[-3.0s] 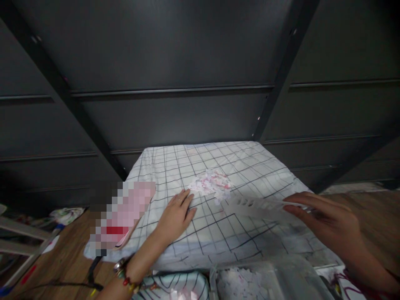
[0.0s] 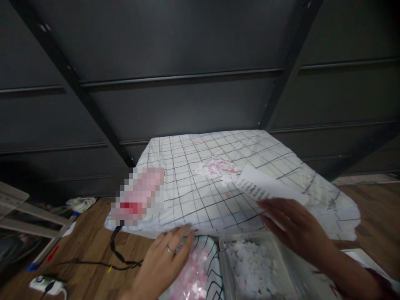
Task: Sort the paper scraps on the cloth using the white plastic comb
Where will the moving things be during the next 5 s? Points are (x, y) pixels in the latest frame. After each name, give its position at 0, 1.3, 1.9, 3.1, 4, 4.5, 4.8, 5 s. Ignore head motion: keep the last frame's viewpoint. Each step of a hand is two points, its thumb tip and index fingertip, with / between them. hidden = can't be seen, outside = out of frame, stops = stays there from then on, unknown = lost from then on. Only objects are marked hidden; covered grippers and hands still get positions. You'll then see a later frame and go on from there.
white plastic comb: (270, 187) (259, 180) (270, 200) (267, 198) (265, 198) (265, 200) (266, 199) (267, 196)
left hand: (182, 244)/(194, 234) (207, 191)/(207, 182) stops
right hand: (267, 220)/(256, 210) (307, 185)/(272, 179) (325, 192)/(288, 189) (318, 189)/(282, 187) (315, 188)/(278, 186) (316, 190)/(280, 190) (318, 191)/(279, 188) (318, 189)/(282, 186)

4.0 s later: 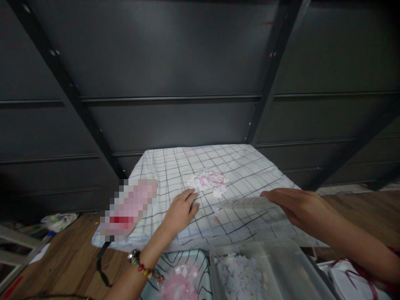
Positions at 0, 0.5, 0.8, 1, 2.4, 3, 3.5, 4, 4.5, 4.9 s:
white plastic comb: (249, 208) (249, 210) (249, 209) (250, 206) (251, 231) (247, 192) (248, 195) (256, 215) (252, 189) (246, 185)
small clump of white paper scraps: (218, 193) (218, 193) (218, 193) (218, 193) (218, 193) (219, 194) (219, 202) (230, 229) hidden hidden
right hand: (286, 198)/(259, 197) (286, 200)/(260, 200) (288, 201)/(259, 199) (287, 199)/(261, 196) (294, 237)/(266, 226) (281, 193)/(262, 189) (280, 194)/(259, 192) (285, 200)/(266, 202) (285, 187)/(266, 184) (278, 185)/(259, 182)

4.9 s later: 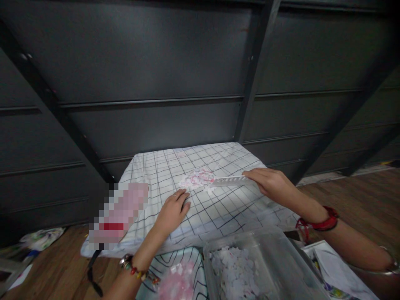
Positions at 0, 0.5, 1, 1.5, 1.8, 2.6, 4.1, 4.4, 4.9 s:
white plastic comb: (233, 181) (239, 194) (241, 189) (240, 188) (242, 195) (251, 191) (228, 243) (247, 196) (239, 199)
clump of white paper scraps: (210, 188) (212, 198) stops
right hand: (259, 178)/(242, 177) (273, 188)/(251, 188) (275, 186)/(253, 185) (273, 185)/(252, 183) (275, 189)/(254, 189) (283, 186)/(264, 184) (269, 251)/(238, 245) (274, 199)/(261, 194) (268, 196)/(250, 193)

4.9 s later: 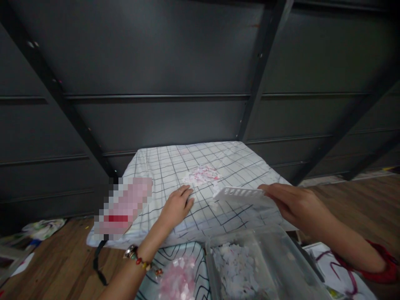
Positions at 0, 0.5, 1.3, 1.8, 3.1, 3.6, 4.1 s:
white plastic comb: (244, 196) (250, 202) (243, 218) (234, 234) (216, 206) stops
clump of white paper scraps: (217, 194) (216, 209) (216, 215) hidden hidden hidden hidden
small white paper scrap: hidden hidden hidden hidden hidden (177, 267) (179, 243)
small white paper scrap: hidden hidden hidden hidden hidden (192, 267) (197, 234)
left hand: (192, 198)/(193, 191) (192, 198)/(193, 191) (192, 199)/(193, 191) (192, 196)/(194, 192) (175, 291)/(179, 281) (168, 279)/(174, 282) (171, 250)/(174, 247)
right hand: (275, 193)/(256, 190) (282, 202)/(264, 195) (285, 232)/(257, 219) (271, 236)/(243, 228) (188, 264)/(189, 273) (191, 262)/(192, 272) (191, 245)/(198, 255)

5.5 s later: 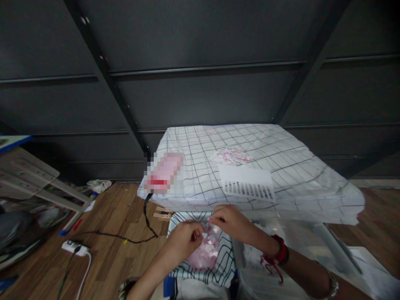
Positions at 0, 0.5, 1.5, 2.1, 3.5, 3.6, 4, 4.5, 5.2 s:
small white paper scrap: (204, 234) (209, 181) stops
left hand: (197, 236)/(204, 240) (204, 184)/(207, 181) (193, 230)/(198, 224) (194, 229)/(198, 227) (189, 235)/(195, 234) (190, 232)/(196, 233) (190, 227)/(194, 229) (188, 229)/(193, 231) (189, 232)/(194, 232)
right hand: (210, 220)/(217, 230) (215, 179)/(223, 182) (209, 222)/(207, 227) (209, 221)/(207, 226) (214, 228)/(207, 230) (213, 227)/(206, 232) (211, 224)/(207, 229) stops

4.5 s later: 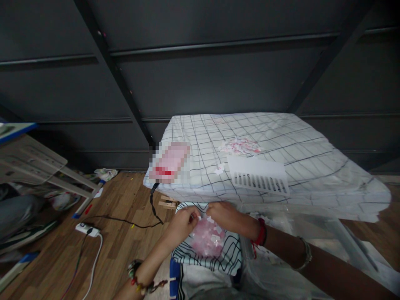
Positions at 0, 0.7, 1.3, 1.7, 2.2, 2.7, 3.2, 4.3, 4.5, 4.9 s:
left hand: (195, 219)/(200, 221) (195, 222)/(200, 222) (193, 222)/(200, 223) (205, 229)/(209, 230) (209, 240)/(215, 238) (199, 229)/(201, 233) (198, 228)/(199, 232) (202, 223)/(199, 227) (206, 221)/(202, 225) (211, 222)/(208, 224)

